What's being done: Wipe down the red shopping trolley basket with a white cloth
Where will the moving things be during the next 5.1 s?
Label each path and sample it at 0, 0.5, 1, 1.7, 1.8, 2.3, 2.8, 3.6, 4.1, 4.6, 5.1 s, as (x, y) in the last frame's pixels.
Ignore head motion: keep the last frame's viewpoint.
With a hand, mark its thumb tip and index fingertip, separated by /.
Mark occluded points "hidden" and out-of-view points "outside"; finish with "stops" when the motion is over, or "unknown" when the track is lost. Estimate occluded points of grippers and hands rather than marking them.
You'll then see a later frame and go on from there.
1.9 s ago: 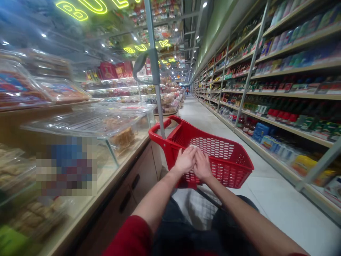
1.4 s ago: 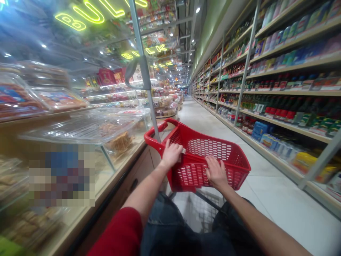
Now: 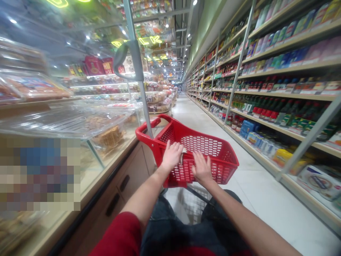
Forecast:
white cloth: (183, 154) (176, 152) (198, 159) (219, 158) (210, 157) (211, 156) (207, 156) (143, 101) (159, 139) (161, 156) (161, 160)
left hand: (180, 151)/(182, 145) (172, 158)/(174, 147) (174, 158)/(176, 145) (173, 157)/(176, 145) (174, 157)/(176, 145) (175, 158)/(177, 145) (169, 156)/(169, 142) (151, 152)/(150, 138) (160, 145)/(160, 142) (164, 159)/(161, 153) (157, 170)/(156, 162)
right hand: (195, 164)/(193, 152) (179, 156)/(177, 146) (199, 159)/(196, 150) (221, 163)/(218, 154) (216, 162)/(212, 153) (216, 163)/(214, 153) (212, 161)/(209, 152) (148, 111)/(140, 106) (164, 138)/(161, 133) (161, 152)/(159, 148) (163, 166)/(159, 164)

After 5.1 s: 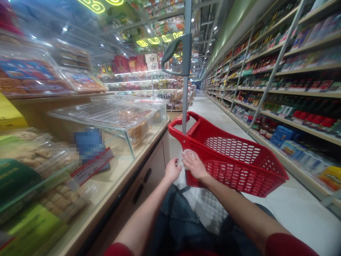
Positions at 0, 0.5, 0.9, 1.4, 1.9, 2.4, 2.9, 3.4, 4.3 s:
white cloth: (185, 159) (194, 149) (199, 150) (215, 168) (231, 174) (258, 181) (270, 181) (246, 170) (227, 169)
left hand: (180, 168)/(179, 160) (185, 168)/(184, 158) (192, 172)/(189, 158) (206, 176)/(206, 162) (224, 182)/(225, 169) (239, 188)/(243, 175) (241, 188)/(246, 175) (228, 179)/(232, 165) (214, 174)/(216, 161)
right hand: (186, 165)/(181, 162) (194, 155)/(188, 150) (204, 156)/(197, 150) (218, 170)/(212, 164) (232, 180)/(225, 174) (259, 187)/(251, 179) (270, 190)/(261, 178) (249, 176)/(243, 166) (233, 173)/(225, 165)

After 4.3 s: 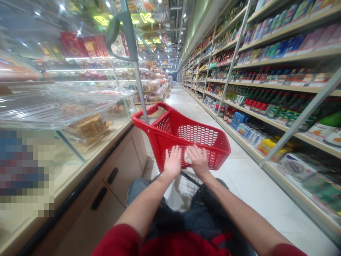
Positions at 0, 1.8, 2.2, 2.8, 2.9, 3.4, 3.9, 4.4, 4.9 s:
white cloth: (188, 155) (176, 152) (183, 152) (174, 153) (173, 155) (167, 153) (149, 140) (151, 133) (168, 137)
right hand: (193, 158)/(186, 151) (181, 152)/(175, 147) (186, 155)/(179, 151) (175, 153)/(170, 150) (175, 155)/(169, 152) (169, 153)/(162, 150) (151, 146)/(146, 144) (152, 137)/(147, 133) (172, 138)/(166, 132)

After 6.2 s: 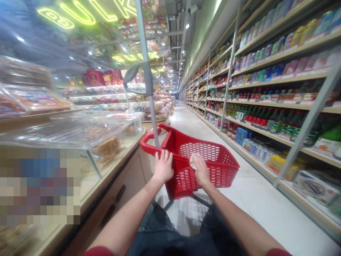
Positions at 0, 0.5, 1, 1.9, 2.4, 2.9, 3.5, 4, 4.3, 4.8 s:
red shopping trolley: (192, 161) (191, 162) (194, 164) (196, 161) (197, 160) (192, 157) (182, 155) (176, 156) (173, 156) (169, 157)
white cloth: (193, 161) (175, 154) (167, 129) (177, 179) (182, 171) (185, 159) (191, 147) (194, 145) (189, 147) (179, 144)
left hand: (172, 168)/(171, 153) (156, 159)/(155, 146) (157, 157)/(155, 145) (158, 160)/(159, 144) (162, 153)/(160, 147) (166, 155)/(163, 150) (180, 156)/(177, 143) (175, 156)/(175, 141) (171, 157)/(172, 142) (168, 159)/(170, 143)
right hand: (199, 167)/(192, 155) (179, 158)/(173, 151) (170, 130)/(162, 118) (177, 183)/(171, 179) (185, 174)/(177, 164) (192, 164)/(184, 152) (195, 150)/(189, 143) (196, 149)/(192, 140) (194, 151)/(188, 141) (182, 150)/(180, 142)

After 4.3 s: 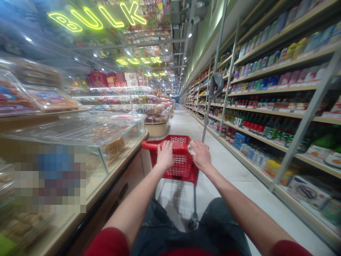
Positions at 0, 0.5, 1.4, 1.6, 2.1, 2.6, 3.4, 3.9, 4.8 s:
red shopping trolley: (176, 156) (172, 157) stops
white cloth: (191, 148) (182, 146) (175, 152) (164, 150) (159, 152) (165, 150) (177, 146) (175, 146) (157, 149)
left hand: (174, 157)/(175, 143) (171, 159)/(173, 144) (176, 150)/(177, 144) (162, 145)/(162, 140) (160, 147)/(159, 142) (163, 145)/(165, 143) (176, 146)/(176, 141) (174, 149)/(175, 144) (159, 151)/(161, 144)
right hand: (195, 152)/(191, 143) (184, 151)/(182, 143) (188, 153)/(185, 144) (185, 153)/(183, 145) (186, 156)/(183, 146) (188, 157)/(186, 147) (189, 158)/(187, 147) (189, 158)/(188, 146) (185, 155)/(183, 146)

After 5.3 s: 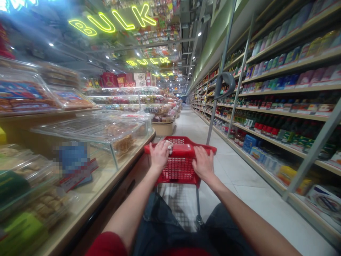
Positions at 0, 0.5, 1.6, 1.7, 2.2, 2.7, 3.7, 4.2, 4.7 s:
white cloth: (169, 148) (177, 149) (167, 148) (166, 148) (156, 147) (176, 144) (210, 149) (202, 149) (191, 148)
left hand: (170, 149)/(172, 143) (177, 152)/(180, 145) (167, 152)/(169, 144) (166, 151)/(168, 144) (156, 150)/(157, 143) (182, 157)/(182, 142) (181, 158)/(180, 147) (181, 159)/(181, 147) (178, 158)/(177, 146)
right hand: (195, 158)/(193, 147) (198, 160)/(196, 148) (191, 158)/(188, 147) (191, 158)/(188, 147) (198, 157)/(196, 146) (178, 153)/(175, 142) (210, 149)/(207, 144) (205, 150)/(203, 143) (196, 151)/(192, 144)

